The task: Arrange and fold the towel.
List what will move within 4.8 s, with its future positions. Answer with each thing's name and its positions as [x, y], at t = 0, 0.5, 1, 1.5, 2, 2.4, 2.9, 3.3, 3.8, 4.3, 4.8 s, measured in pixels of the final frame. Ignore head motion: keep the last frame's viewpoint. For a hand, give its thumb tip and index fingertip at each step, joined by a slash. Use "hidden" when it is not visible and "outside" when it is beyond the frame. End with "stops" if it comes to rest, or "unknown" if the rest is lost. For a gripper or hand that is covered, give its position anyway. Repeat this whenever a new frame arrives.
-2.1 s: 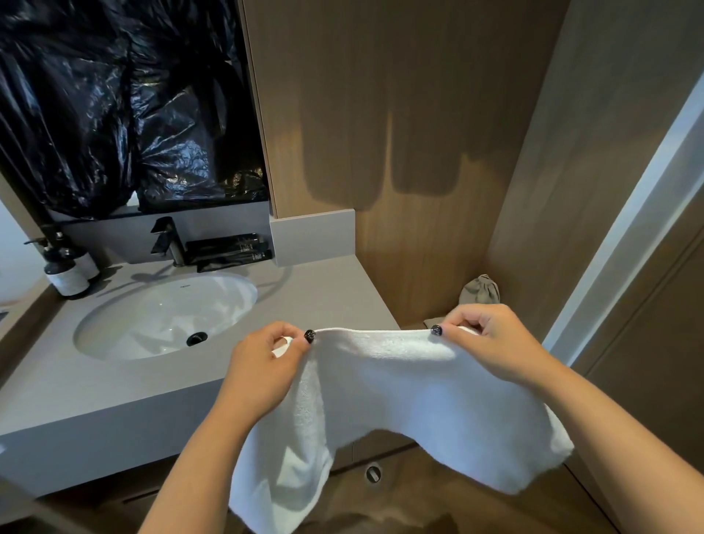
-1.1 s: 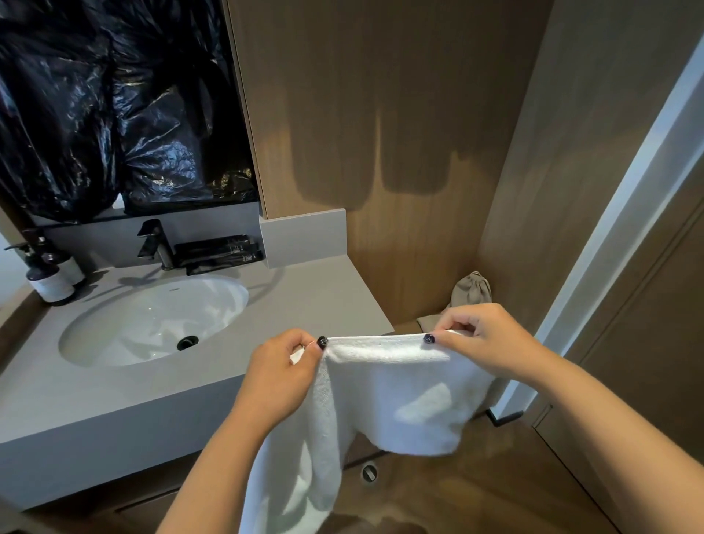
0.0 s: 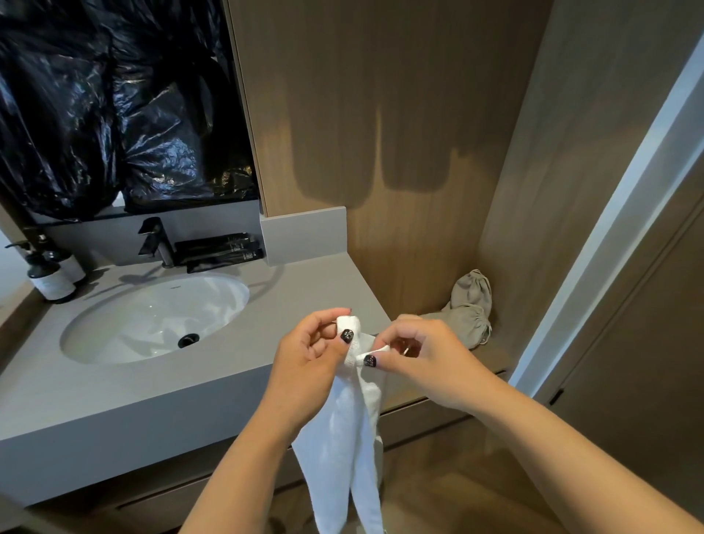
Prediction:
white towel: [347, 429] [367, 426] [353, 417] [374, 402] [387, 350] [410, 297] [415, 306] [408, 317] [410, 342] [368, 340] [315, 304]
left hand: [341, 337]/[354, 312] [354, 338]/[355, 316] [352, 333]/[333, 328] [358, 319]/[351, 320] [361, 335]/[351, 349] [320, 318]/[318, 335] [286, 307]/[276, 338] [279, 305]/[281, 303] [284, 316]/[278, 314] [266, 324]/[265, 306] [248, 283]/[231, 283]
right hand: [366, 357]/[371, 359] [364, 325]/[368, 329] [366, 318]/[364, 307] [370, 293]/[370, 300] [382, 216]/[387, 226] [424, 148]/[427, 159] [472, 165]/[471, 179] [492, 200]/[483, 205] [488, 245]/[478, 234] [450, 271]/[440, 267] [387, 252]/[381, 248]

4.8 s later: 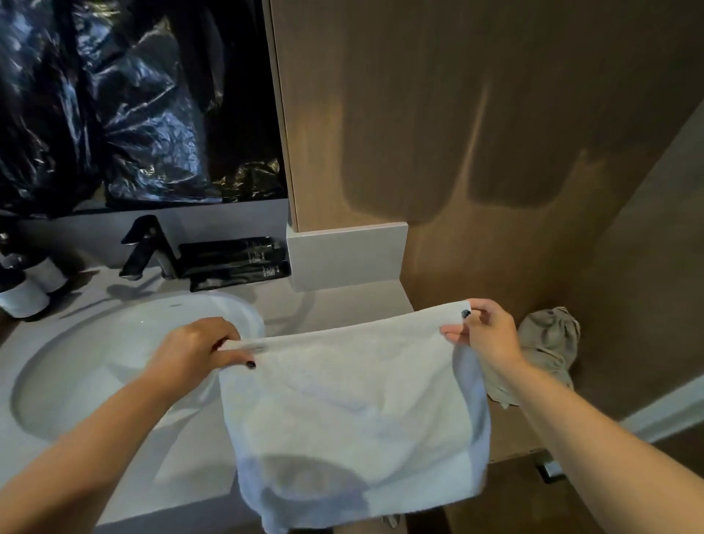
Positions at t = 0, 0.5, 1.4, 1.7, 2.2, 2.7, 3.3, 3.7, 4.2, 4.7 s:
white towel: [357, 413] [345, 375] [338, 365] [338, 365] [337, 363] [336, 363] [336, 363] [336, 363] [350, 369] [352, 383]
left hand: [258, 358]/[233, 354] [255, 306]/[238, 313] [312, 322]/[303, 298] [310, 317]/[304, 293] [311, 316]/[302, 293] [310, 317]/[300, 294] [275, 324]/[272, 299] [261, 328]/[250, 311] [245, 425]/[242, 403] [253, 492]/[243, 492]
right hand: [471, 316]/[462, 307] [425, 290]/[421, 282] [323, 326]/[326, 305] [342, 310]/[351, 289] [346, 296]/[342, 295] [342, 302]/[331, 296] [336, 312]/[339, 292] [296, 338]/[299, 317] [292, 392]/[282, 362] [301, 456]/[297, 432]

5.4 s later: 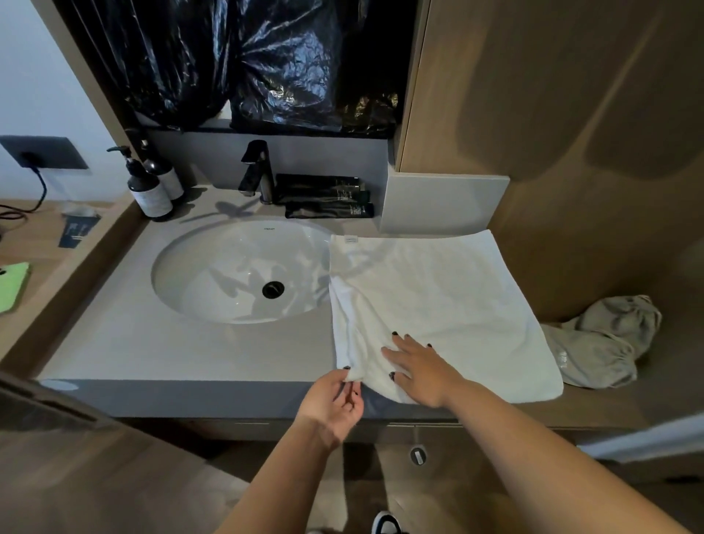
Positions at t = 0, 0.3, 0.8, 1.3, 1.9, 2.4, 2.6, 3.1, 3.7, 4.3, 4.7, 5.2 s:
left hand: [356, 377]/[357, 373] [353, 374]/[355, 370] [333, 386]/[342, 379] [341, 363]/[334, 385] [331, 370]/[323, 394] [321, 364]/[314, 374] [331, 348]/[333, 340] [375, 355]/[362, 318] [376, 334]/[357, 299] [371, 317]/[358, 292] [375, 281]/[366, 254] [385, 285]/[373, 258]
right hand: [393, 369]/[382, 342] [393, 369]/[382, 343] [395, 370]/[382, 343] [390, 374]/[382, 343] [386, 404]/[376, 356] [397, 412]/[373, 384] [396, 380]/[372, 354] [402, 356]/[392, 330] [393, 337]/[385, 316] [387, 308]/[383, 284] [394, 291]/[387, 276] [431, 271]/[434, 251]

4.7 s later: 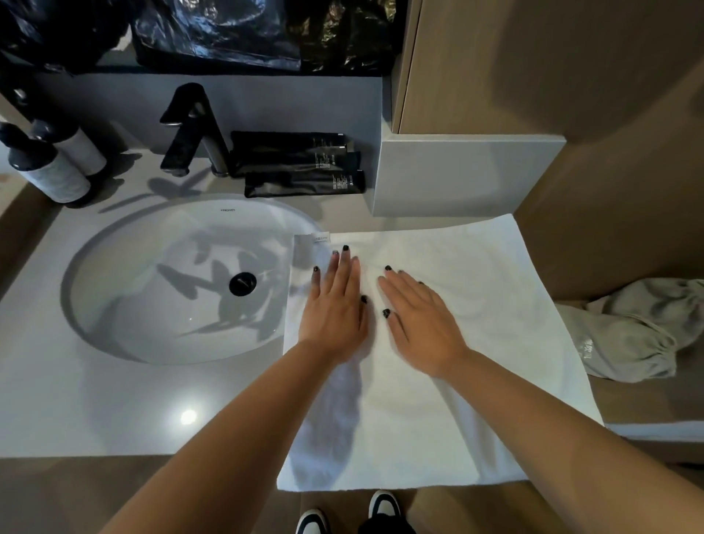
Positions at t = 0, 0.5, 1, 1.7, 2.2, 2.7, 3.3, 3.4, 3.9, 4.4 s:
left hand: [363, 295]/[351, 255] [377, 301]/[362, 259] [377, 282]/[348, 238] [526, 374]/[502, 321] [530, 376]/[508, 319] [476, 406]/[452, 352] [406, 392]/[383, 337] [416, 363]/[400, 312] [402, 321]/[378, 276] [402, 274]/[381, 225]
right hand: [390, 311]/[381, 283] [441, 278]/[445, 244] [432, 273]/[435, 239] [611, 408]/[601, 392] [611, 458]/[612, 438] [504, 405]/[491, 370] [514, 369]/[523, 323] [481, 356]/[470, 311] [477, 298]/[483, 264] [457, 252]/[480, 223]

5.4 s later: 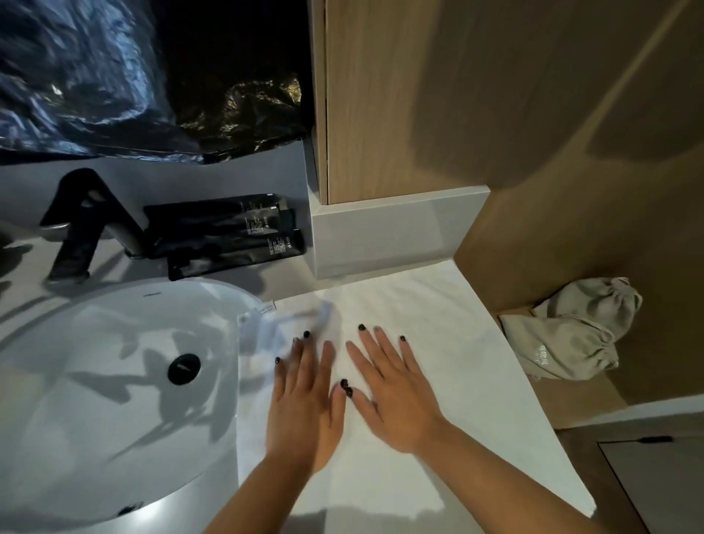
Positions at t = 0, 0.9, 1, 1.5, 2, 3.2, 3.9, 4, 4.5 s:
white towel: [391, 402] [391, 402] [391, 402] [391, 402] [387, 421] [390, 490] [390, 451] [383, 436] [363, 406]
left hand: [337, 384]/[325, 343] outside/[251, 505] outside outside outside outside outside [175, 476]/[195, 499] [222, 375]/[220, 407]
right hand: [353, 381]/[355, 344] [457, 489]/[441, 416] [478, 523]/[451, 427] outside outside outside [614, 433]/[612, 438] [575, 384]/[575, 391] [466, 321]/[470, 322]

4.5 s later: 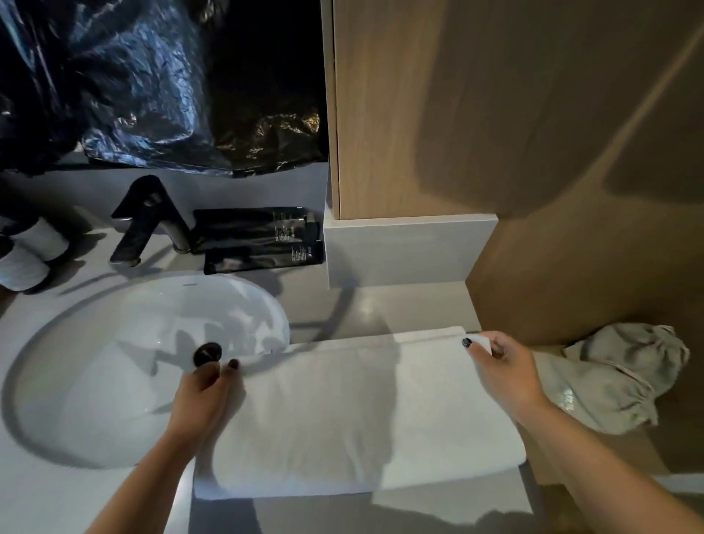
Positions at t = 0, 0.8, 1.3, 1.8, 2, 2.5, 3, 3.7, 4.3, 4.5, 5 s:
white towel: [357, 413] [358, 405] [346, 409] [350, 529] [349, 509] [366, 410] [370, 390] stops
left hand: [233, 360]/[228, 388] [235, 344]/[247, 351] [164, 392]/[185, 388] [132, 484]/[169, 457] [162, 460]/[190, 435] [232, 346]/[235, 348] [266, 354]/[247, 328] [350, 387]/[328, 335] [341, 396]/[324, 363] [336, 405]/[316, 363] [315, 430]/[288, 378]
right hand: [466, 344]/[469, 345] [461, 324]/[453, 329] [548, 375]/[531, 365] [564, 483]/[566, 482] [534, 441]/[551, 450] [479, 321]/[497, 332] [419, 334]/[407, 314] [371, 364]/[379, 318] [361, 387]/[362, 356] [361, 394]/[369, 360] [447, 395]/[460, 345]

